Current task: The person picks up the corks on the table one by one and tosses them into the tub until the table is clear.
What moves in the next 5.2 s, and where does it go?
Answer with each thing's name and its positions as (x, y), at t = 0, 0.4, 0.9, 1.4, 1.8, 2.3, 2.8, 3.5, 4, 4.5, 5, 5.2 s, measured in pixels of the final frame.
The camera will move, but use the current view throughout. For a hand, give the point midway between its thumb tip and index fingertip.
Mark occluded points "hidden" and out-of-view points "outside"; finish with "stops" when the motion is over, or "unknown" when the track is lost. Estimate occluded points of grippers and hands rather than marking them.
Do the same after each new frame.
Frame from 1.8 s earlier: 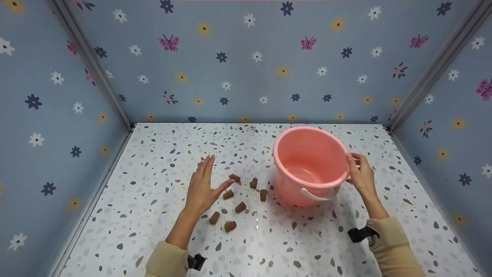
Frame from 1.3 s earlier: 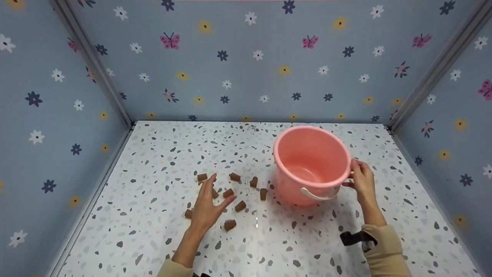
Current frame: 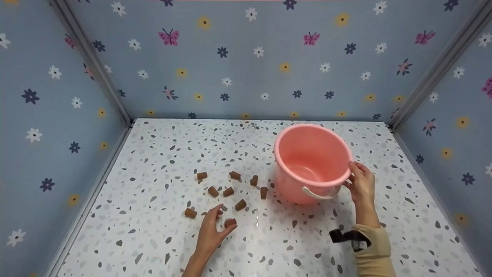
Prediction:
brown cork: (230, 222) (230, 222) (230, 223) (230, 223) (231, 223) (237, 208) (243, 192) (265, 171) (291, 165) (302, 157) (304, 169) (313, 174)
left hand: (225, 211) (225, 215) (225, 220) (224, 221) (225, 220) (231, 206) (238, 190) (259, 169) (284, 161) (296, 154) stops

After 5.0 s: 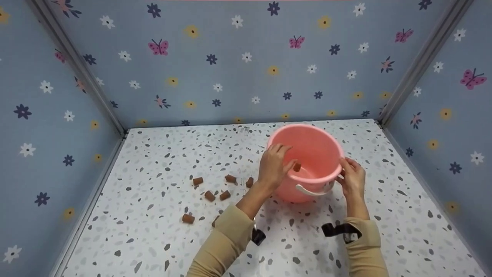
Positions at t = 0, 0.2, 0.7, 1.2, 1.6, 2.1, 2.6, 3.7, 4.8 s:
left hand: (289, 150) (286, 151) (272, 154) (250, 164) (240, 176) (231, 189) (222, 200) (215, 215) (215, 215)

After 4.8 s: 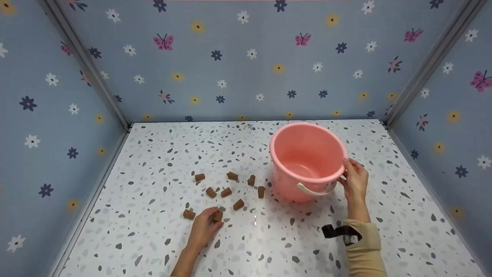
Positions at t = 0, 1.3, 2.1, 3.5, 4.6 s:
brown cork: (218, 216) (235, 194) (257, 174) (294, 149) hidden
left hand: (216, 211) (234, 190) (256, 169) (294, 145) (291, 137)

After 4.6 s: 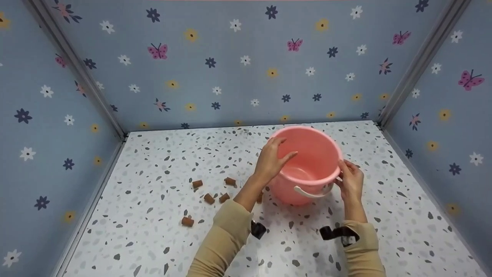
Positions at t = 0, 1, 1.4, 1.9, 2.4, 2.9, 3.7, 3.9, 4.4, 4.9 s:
left hand: (286, 141) (247, 147) (229, 155) (211, 166) (197, 176) unknown

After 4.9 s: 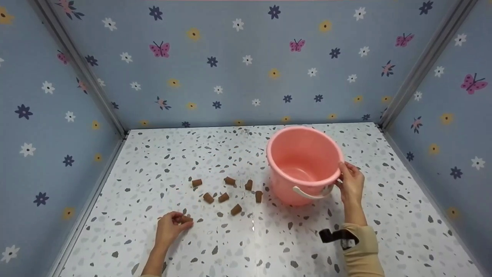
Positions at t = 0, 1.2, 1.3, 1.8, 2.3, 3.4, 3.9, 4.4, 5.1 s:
brown cork: (186, 220) (192, 208) (194, 206) (205, 200) (216, 197) (245, 181) (256, 172) (271, 163) (289, 151)
left hand: (182, 215) (189, 203) (190, 202) (201, 197) (213, 193) (241, 177) (253, 168) (269, 159) (288, 150)

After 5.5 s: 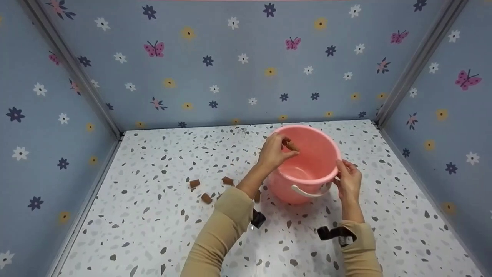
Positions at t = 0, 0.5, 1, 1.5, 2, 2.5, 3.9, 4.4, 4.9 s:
brown cork: (292, 146) (303, 178) hidden hidden hidden hidden hidden hidden hidden
left hand: (290, 145) (284, 139) (274, 138) (261, 141) (250, 150) (242, 166) (233, 200) (231, 204) (230, 205)

